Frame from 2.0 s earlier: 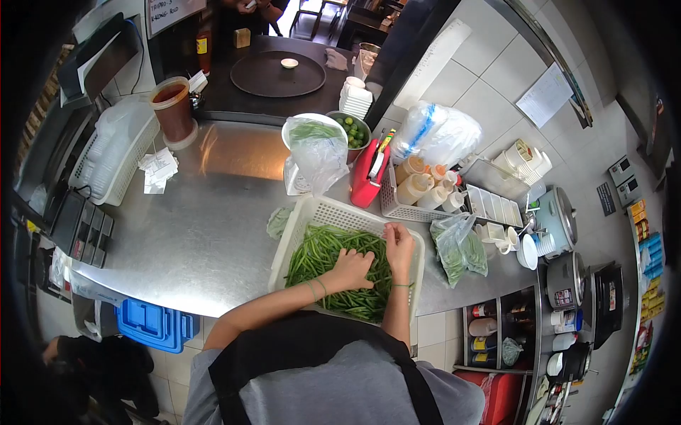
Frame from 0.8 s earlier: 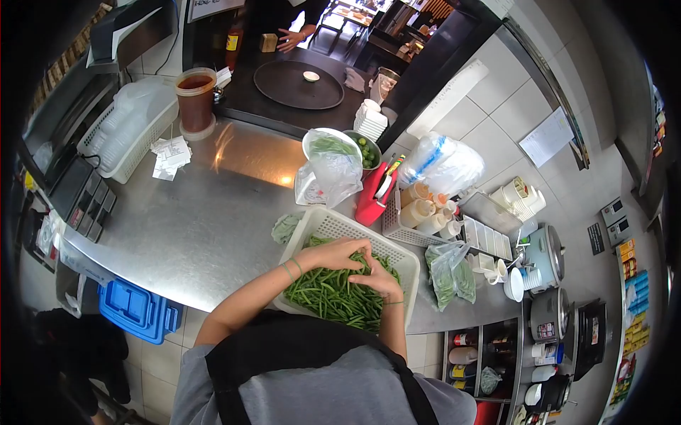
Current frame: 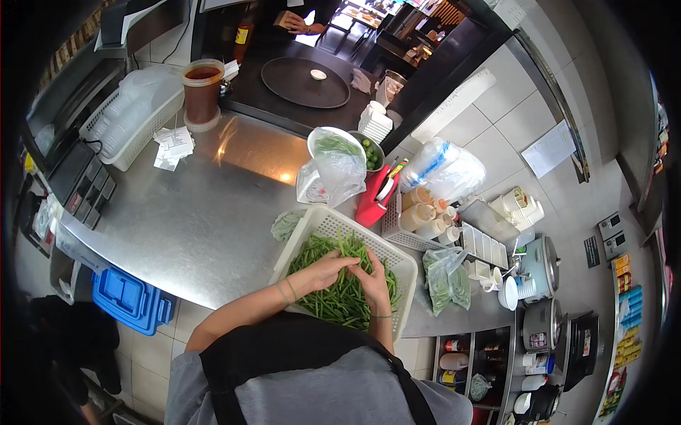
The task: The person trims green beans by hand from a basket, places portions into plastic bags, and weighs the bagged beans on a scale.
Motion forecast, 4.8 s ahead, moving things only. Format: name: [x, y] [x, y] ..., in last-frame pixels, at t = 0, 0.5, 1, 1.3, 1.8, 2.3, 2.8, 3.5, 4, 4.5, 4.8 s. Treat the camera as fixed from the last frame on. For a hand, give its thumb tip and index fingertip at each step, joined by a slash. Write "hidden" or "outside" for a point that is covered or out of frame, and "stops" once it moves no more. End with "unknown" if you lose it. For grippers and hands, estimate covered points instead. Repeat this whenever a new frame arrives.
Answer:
bunch of green beans: [350, 258] [346, 251] [375, 234] [371, 241] [370, 263] [383, 259] [399, 271] [401, 272] [366, 271] [364, 275] [368, 264]
left hand: [358, 258]/[361, 252] [357, 245]/[357, 242] [390, 240]/[389, 238] [386, 252]/[382, 250] [370, 281]/[374, 272] [357, 248]/[358, 246] [351, 302]/[355, 280] [345, 285]/[340, 276] [368, 251]/[364, 253] [370, 265]/[373, 252] [367, 253]/[371, 248]
right hand: [350, 264]/[360, 244] [368, 256]/[364, 242] [374, 258]/[359, 248] [389, 256]/[368, 241] [373, 252]/[365, 250] [402, 244]/[397, 241] [417, 255]/[413, 252] [419, 259]/[415, 256] [379, 256]/[365, 253] [380, 249]/[374, 250] [388, 246]/[380, 247]

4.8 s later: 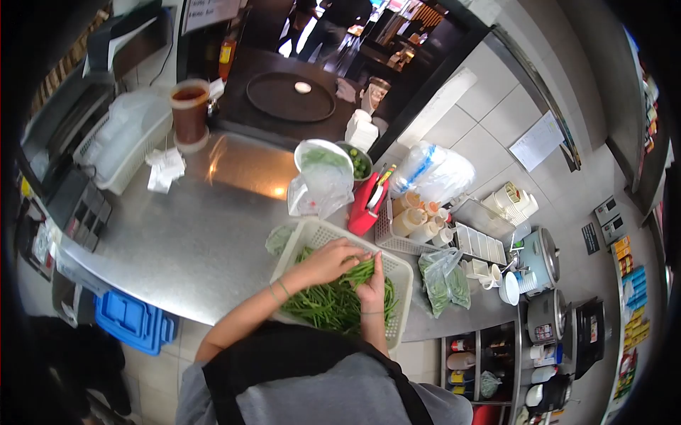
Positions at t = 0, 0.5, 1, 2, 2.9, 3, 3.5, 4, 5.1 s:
clear plastic bag of green beans: [325, 178] [325, 178] [325, 178] [325, 178] [340, 237] [339, 236] [364, 230] [354, 130] [337, 173]
bunch of green beans: [361, 272] [357, 273] [356, 273] [391, 268] [390, 238] [370, 241] hidden hidden hidden
left hand: [358, 261]/[362, 257] [366, 401]/outside [400, 424]/outside [338, 200]/[342, 176] [370, 257]/[380, 226] [366, 256]/[376, 225] [386, 255]/[405, 223] [372, 132]/[388, 108] [347, 291]/[358, 273]
right hand: [380, 253]/[372, 255] [379, 256]/[372, 259] [373, 254]/[369, 258] [400, 249]/[397, 254] [380, 238]/[383, 233] [366, 248]/[371, 237] [370, 247]/[364, 241] [414, 244]/[414, 240] [415, 251]/[416, 248]

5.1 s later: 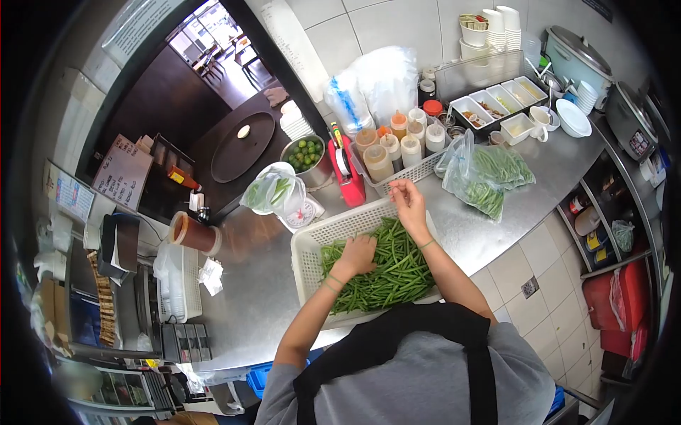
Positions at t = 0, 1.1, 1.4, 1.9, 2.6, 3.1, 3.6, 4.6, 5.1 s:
bunch of green beans: hidden [330, 252] [348, 261] [359, 232] [339, 245] [347, 247] [353, 241] [349, 241] [339, 247]
single green bean: hidden hidden [268, 306] [268, 306] [268, 306] [268, 306] [289, 315] hidden hidden
left hand: [372, 267]/[371, 243] [333, 271]/[330, 251] [356, 275]/[345, 251] [314, 255]/[316, 241] [324, 257]/[337, 247] [327, 251]/[338, 240] [307, 319]/[302, 317] [312, 258]/[330, 247] [317, 259]/[330, 242]
right hand: [394, 189]/[392, 185] [357, 227]/[336, 236] [343, 250]/[332, 245] [353, 208]/[351, 214] [336, 219]/[324, 226] [336, 231]/[336, 225] [344, 221]/[344, 221] [344, 217]/[345, 214] [324, 244]/[322, 238]

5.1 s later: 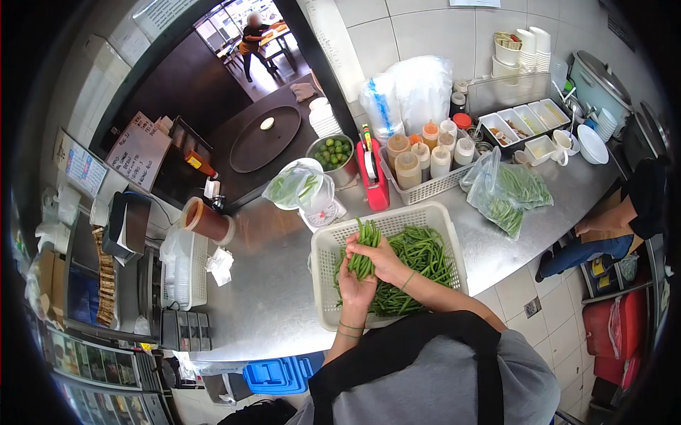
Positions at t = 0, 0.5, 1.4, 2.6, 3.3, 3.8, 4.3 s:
bunch of green beans: [364, 251] [371, 245] [391, 225] [372, 244] [370, 250] [369, 254] [360, 272]
left hand: [339, 260]/[353, 245] [335, 247]/[350, 236] [377, 271]/[371, 263] [354, 264]/[357, 268] [364, 254]/[361, 239] [360, 249]/[357, 236] [336, 224]/[335, 212]
right hand: [351, 246]/[350, 240] [362, 232]/[362, 231] [386, 208]/[386, 208] [365, 230]/[363, 232] [361, 236]/[359, 234] [361, 234]/[357, 236] [346, 266]/[343, 264]

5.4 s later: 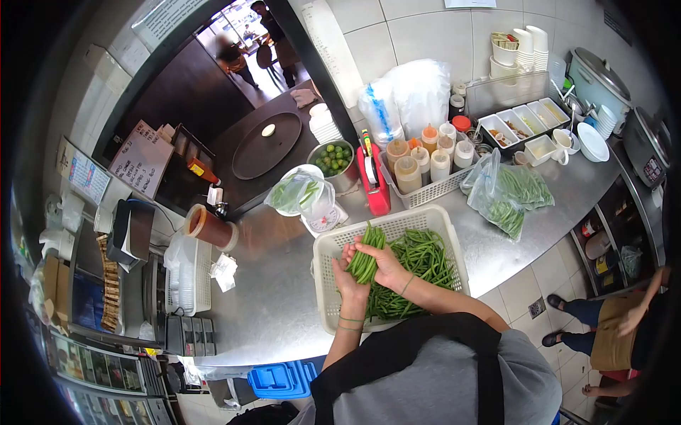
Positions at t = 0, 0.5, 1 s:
clear plastic bag of green beans: [299, 194] [297, 193] [321, 241]
bunch of green beans: [366, 256] [373, 250] [378, 244]
left hand: [330, 258]/[347, 243] [306, 203]/[297, 187] [297, 233]/[278, 201]
right hand: [360, 244]/[359, 239] [367, 235]/[366, 235] [372, 228]/[372, 228]

